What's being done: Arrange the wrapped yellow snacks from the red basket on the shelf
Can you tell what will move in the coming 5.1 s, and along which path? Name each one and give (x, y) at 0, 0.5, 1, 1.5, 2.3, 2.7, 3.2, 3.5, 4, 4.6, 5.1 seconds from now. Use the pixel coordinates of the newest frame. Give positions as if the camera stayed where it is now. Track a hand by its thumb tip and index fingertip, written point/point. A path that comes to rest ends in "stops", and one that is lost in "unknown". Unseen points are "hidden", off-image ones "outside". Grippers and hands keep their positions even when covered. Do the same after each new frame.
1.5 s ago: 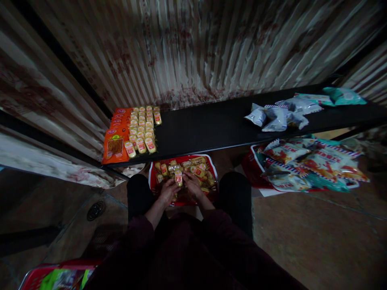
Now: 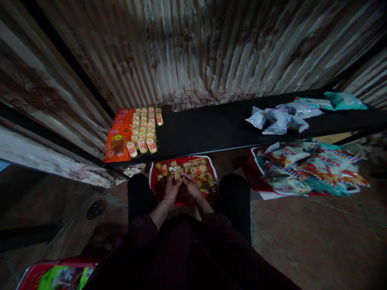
yellow wrapped snack with red label: (177, 174) (177, 178) (177, 179) (176, 177) (179, 174) (179, 171) (176, 164) (178, 161) (175, 155) (173, 148) (168, 141)
right hand: (183, 178)/(180, 174) (182, 178)/(179, 176) (181, 179)/(179, 177) (179, 180)/(178, 176) (182, 180)/(181, 175) (183, 177)/(183, 171) (182, 171)/(180, 165) (180, 169)/(177, 163) (178, 163)/(175, 161) (176, 152)/(175, 149) (170, 146)/(169, 141)

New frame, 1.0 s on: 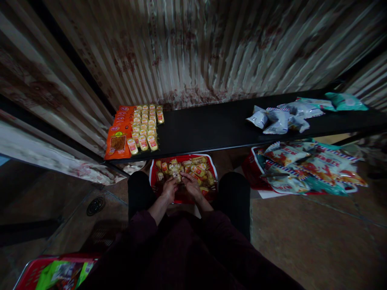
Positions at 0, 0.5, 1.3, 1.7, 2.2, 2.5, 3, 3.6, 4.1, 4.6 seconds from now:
yellow wrapped snack with red label: (177, 177) (177, 175) (179, 172) (180, 169) (178, 162) (179, 159) (176, 153) (174, 146) (170, 139) (168, 132)
right hand: (182, 177)/(179, 174) (180, 178)/(179, 174) (183, 178)/(182, 173) (183, 174)/(184, 169) (182, 169)/(181, 163) (181, 166)/(178, 161) (179, 161)/(176, 158) (177, 150)/(176, 147) (171, 144)/(170, 139) (170, 138)/(169, 135)

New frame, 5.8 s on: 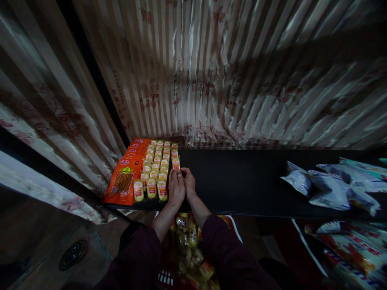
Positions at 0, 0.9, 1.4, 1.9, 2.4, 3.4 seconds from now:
yellow wrapped snack with red label: (176, 164) (174, 158) (174, 156) (175, 157) (174, 157) (173, 162)
right hand: (179, 172)/(180, 171) (179, 169)/(178, 165) (179, 167)/(177, 159) (180, 168)/(177, 159) (178, 166)/(177, 158) (182, 179)/(179, 174)

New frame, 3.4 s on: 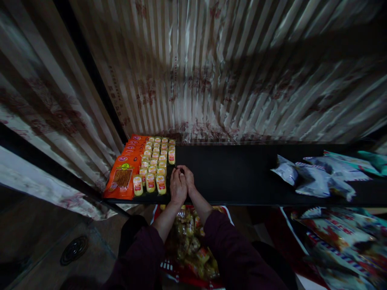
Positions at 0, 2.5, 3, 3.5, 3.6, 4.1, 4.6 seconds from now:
yellow wrapped snack with red label: hidden hidden hidden (181, 228) (183, 229) (190, 229) (192, 226)

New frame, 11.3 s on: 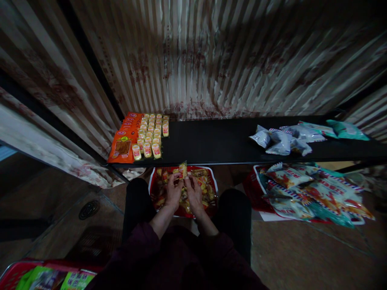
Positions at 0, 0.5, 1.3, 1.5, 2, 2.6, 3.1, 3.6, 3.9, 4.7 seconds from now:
yellow wrapped snack with red label: (183, 171) (182, 172) (177, 158) (175, 154) (172, 148) (170, 140) (168, 135) stops
left hand: (183, 181)/(181, 176) (182, 182)/(180, 175) (172, 170)/(174, 162) (170, 167)/(173, 158) (170, 160)/(171, 151) (169, 150)/(170, 145) (169, 145)/(169, 140) (169, 143)/(170, 139) stops
right hand: (187, 179)/(184, 176) (186, 178)/(183, 176) (180, 164)/(179, 160) (178, 159)/(177, 156) (176, 152)/(174, 150) (173, 145)/(172, 143) (171, 140)/(171, 139) stops

